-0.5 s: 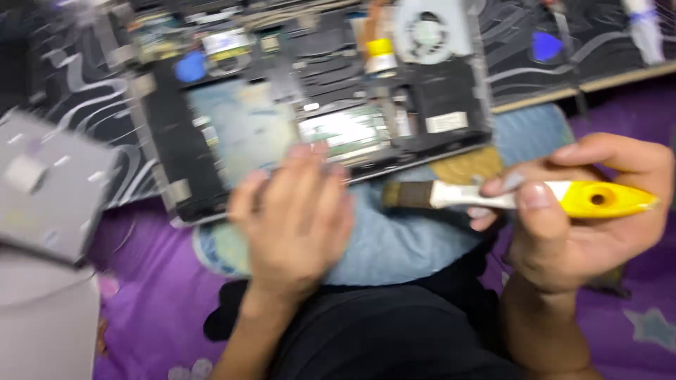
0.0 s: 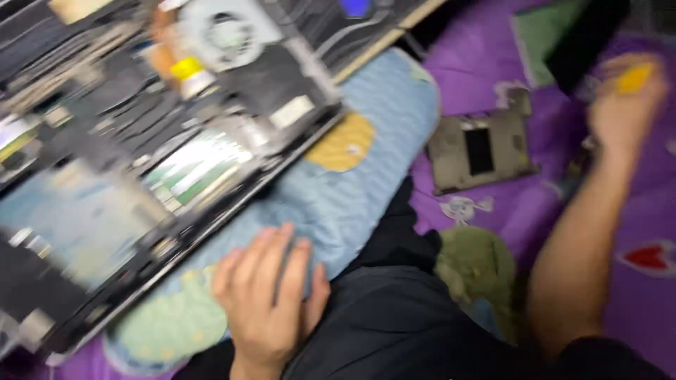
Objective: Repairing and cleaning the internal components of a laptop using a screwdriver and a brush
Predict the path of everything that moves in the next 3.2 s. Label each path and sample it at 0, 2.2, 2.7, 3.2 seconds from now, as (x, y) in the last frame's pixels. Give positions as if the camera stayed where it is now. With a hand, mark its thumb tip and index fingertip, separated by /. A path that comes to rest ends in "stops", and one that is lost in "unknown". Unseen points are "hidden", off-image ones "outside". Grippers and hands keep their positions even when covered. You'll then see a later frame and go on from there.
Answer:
paintbrush with yellow and white handle: (627, 84) hidden (480, 56) (381, 121)
gray laptop bottom cover with black mesh patch: (481, 150) outside outside outside
left hand: (312, 267)/(298, 246) outside outside outside

